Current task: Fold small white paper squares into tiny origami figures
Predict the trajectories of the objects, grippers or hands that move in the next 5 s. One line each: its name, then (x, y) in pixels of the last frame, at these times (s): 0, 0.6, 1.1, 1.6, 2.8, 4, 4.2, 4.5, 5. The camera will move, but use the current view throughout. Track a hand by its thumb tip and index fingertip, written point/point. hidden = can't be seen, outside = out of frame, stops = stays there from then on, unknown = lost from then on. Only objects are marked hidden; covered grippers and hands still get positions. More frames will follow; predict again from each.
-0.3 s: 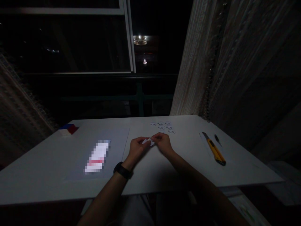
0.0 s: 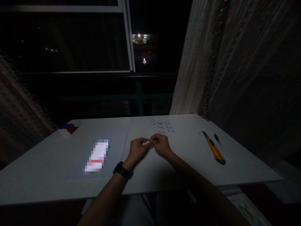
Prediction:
left hand: (151, 143)/(149, 141) (150, 142)/(148, 140) (152, 143)/(149, 141) (151, 142)/(149, 139) (152, 144)/(149, 143) (153, 148)/(149, 143) (153, 147)/(150, 144) (153, 146)/(150, 144) (153, 149)/(151, 143)
right hand: (150, 140)/(150, 141) (150, 139)/(151, 140) (150, 138)/(150, 139) (150, 139)/(150, 139) (151, 141)/(150, 136) (150, 145)/(151, 138) (149, 148)/(149, 140) (150, 147)/(149, 141) (149, 146)/(150, 138)

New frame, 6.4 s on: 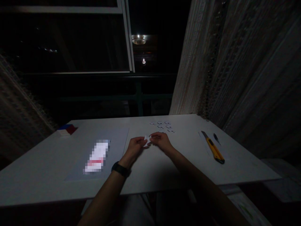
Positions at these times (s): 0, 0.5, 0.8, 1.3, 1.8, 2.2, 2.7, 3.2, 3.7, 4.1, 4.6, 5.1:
left hand: (149, 141)/(149, 140) (150, 141)/(150, 139) (151, 143)/(149, 141) (151, 144)/(149, 142) (150, 146)/(150, 144) (150, 144)/(149, 142) (149, 143)/(148, 140) (147, 144)/(148, 140) (146, 145)/(146, 140) (145, 146)/(147, 141) (146, 147)/(148, 142) (149, 141)/(151, 143)

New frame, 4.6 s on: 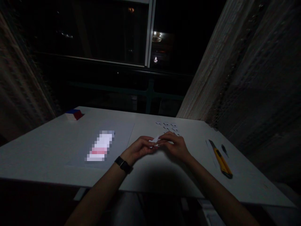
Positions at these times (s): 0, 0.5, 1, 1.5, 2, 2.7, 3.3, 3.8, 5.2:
small folded white paper: (155, 141) (155, 144) (156, 139) (156, 140) (156, 140) (156, 141) (160, 146) stops
left hand: (154, 146)/(157, 141) (159, 141)/(159, 142) (157, 138)/(156, 139) (158, 138)/(156, 139) (159, 137)/(156, 139) (157, 139)/(157, 136) (159, 146)/(164, 144) (159, 143)/(162, 141) (160, 142)/(158, 148)
right hand: (161, 142)/(158, 141) (162, 145)/(157, 142) (162, 137)/(160, 146) (159, 140)/(159, 146) (159, 142)/(158, 146) (159, 143)/(158, 146) (159, 153)/(162, 153) (159, 149)/(162, 150) (157, 150)/(161, 151)

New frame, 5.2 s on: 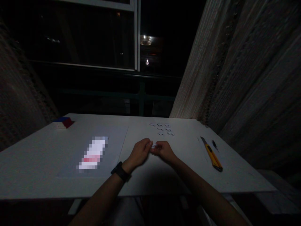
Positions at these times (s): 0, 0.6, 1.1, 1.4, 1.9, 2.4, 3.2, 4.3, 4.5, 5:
left hand: (152, 143)/(151, 149) (154, 145)/(152, 150) (154, 147)/(151, 153) (151, 143)/(150, 150) (155, 151)/(152, 150) (154, 150)/(151, 149) (155, 151)/(151, 140) (153, 147)/(150, 140) (155, 149)/(152, 141) (152, 144)/(148, 138)
right hand: (150, 151)/(154, 152) (151, 153)/(157, 152) (151, 156)/(152, 154) (153, 145)/(155, 150) (153, 146)/(155, 149) (152, 146)/(154, 149) (154, 141)/(155, 149) (147, 154)/(150, 153) (149, 153)/(151, 154) (152, 146)/(152, 152)

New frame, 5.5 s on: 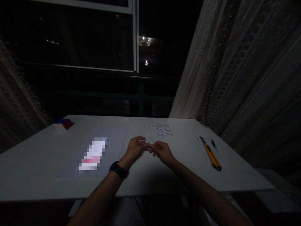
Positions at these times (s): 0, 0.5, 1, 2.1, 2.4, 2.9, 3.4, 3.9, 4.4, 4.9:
small folded white paper: (148, 141) (148, 141) (149, 145) (148, 143) (148, 143) (148, 143) (148, 143) (147, 144) (148, 147) (148, 147)
left hand: (152, 144)/(147, 139) (151, 143)/(149, 143) (153, 148)/(152, 146) (151, 148)/(150, 140) stops
right hand: (151, 145)/(152, 150) (150, 147)/(151, 148) (153, 145)/(154, 144) (154, 145)/(153, 145) (153, 146)/(152, 146) (154, 145)/(152, 146) (155, 147)/(151, 147) (154, 153)/(149, 151) (154, 151)/(149, 150) (155, 150)/(149, 149)

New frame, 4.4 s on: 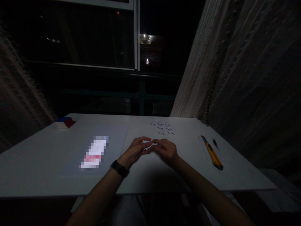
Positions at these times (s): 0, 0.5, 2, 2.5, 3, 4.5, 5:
right hand: (156, 149)/(151, 148) (157, 148)/(151, 147) (152, 147)/(157, 148) (151, 151)/(155, 150) (153, 149)/(158, 149) (154, 148)/(154, 141) (154, 145)/(154, 144)

